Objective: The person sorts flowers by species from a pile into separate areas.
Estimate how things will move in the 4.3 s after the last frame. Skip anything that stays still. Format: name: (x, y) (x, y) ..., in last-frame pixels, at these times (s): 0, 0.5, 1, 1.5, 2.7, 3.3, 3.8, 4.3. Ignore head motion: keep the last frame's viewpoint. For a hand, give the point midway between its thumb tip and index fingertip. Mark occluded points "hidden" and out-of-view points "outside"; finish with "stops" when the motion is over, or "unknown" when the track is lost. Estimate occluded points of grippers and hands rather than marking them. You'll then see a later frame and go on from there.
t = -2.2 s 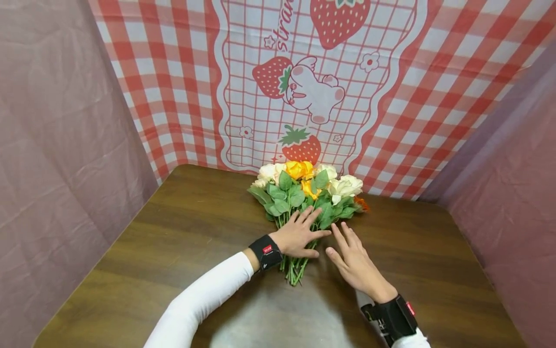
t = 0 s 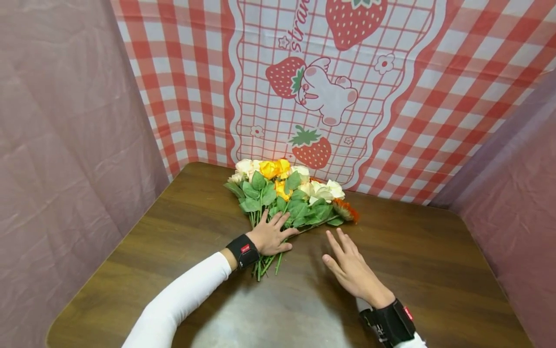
pile of mixed flowers: (278, 201) (272, 199) (260, 198) (248, 197) (234, 194) stops
left hand: (301, 237) (298, 238) (287, 234) (277, 232) (263, 229) unknown

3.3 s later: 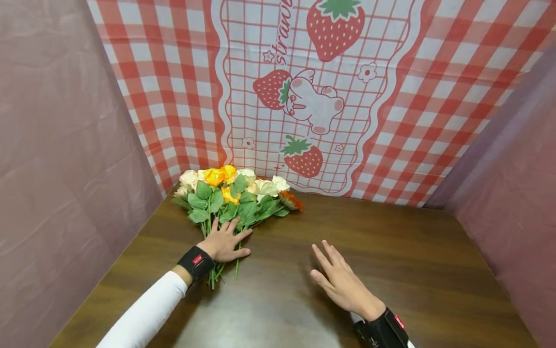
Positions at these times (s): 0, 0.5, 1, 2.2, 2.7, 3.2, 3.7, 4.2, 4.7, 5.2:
white rose: hidden hidden hidden (258, 217) (258, 217) (256, 218) (259, 210) (287, 205) (299, 212) (304, 215)

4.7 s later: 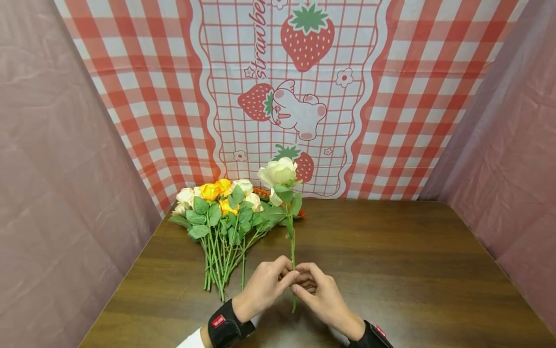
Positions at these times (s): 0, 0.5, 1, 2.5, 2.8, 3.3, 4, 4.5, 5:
white rose: (289, 217) (294, 219) (320, 215) (423, 226) (421, 235) (424, 237) (428, 241) stops
left hand: (300, 272) (304, 271) (302, 272) (294, 278) (294, 280) (293, 282) (283, 274) (258, 252) (247, 257)
right hand: (299, 277) (304, 274) (323, 268) (434, 269) (434, 273) unknown

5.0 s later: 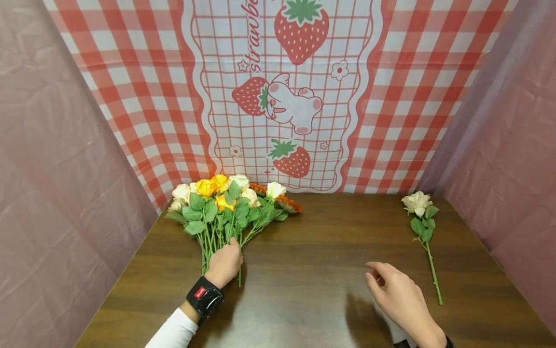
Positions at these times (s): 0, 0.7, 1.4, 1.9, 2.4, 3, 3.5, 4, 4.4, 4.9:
white rose: (260, 217) (259, 220) (268, 204) (317, 221) (323, 227) (373, 210) (413, 221) (412, 232) stops
left hand: (244, 252) (240, 252) (259, 247) (297, 269) (315, 286) (302, 275) (295, 275) (286, 268) (273, 262) (260, 251)
right hand: (369, 270) (351, 280) (329, 274) (306, 267) unknown

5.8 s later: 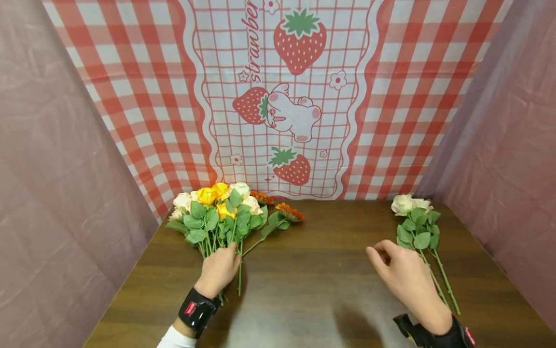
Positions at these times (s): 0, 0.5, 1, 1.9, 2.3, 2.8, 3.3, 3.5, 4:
white rose: (234, 222) (234, 222) (233, 222) (235, 217) (240, 204) (275, 205) (309, 226) (331, 214) (397, 194)
left hand: (244, 252) (239, 264) (234, 257) (232, 259) (244, 250) (282, 269) (301, 285) (294, 275) (262, 248)
right hand: (373, 250) (341, 252) (334, 259) (333, 261) (324, 267) (295, 272) (301, 268) (320, 256) (390, 230)

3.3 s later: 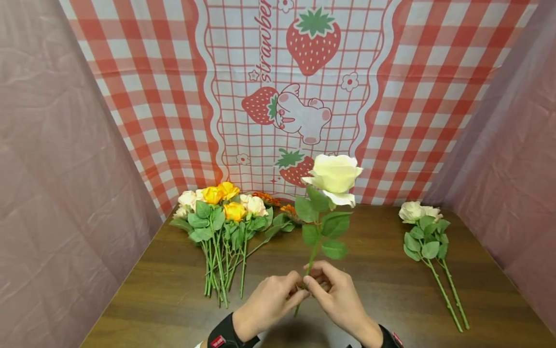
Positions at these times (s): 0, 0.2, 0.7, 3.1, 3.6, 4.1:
white rose: (320, 230) (343, 219) (409, 200) hidden hidden (442, 245)
left hand: (308, 290) (301, 280) (269, 251) (245, 259) (244, 260) (246, 264)
right hand: (310, 273) (329, 261) (400, 237) unknown

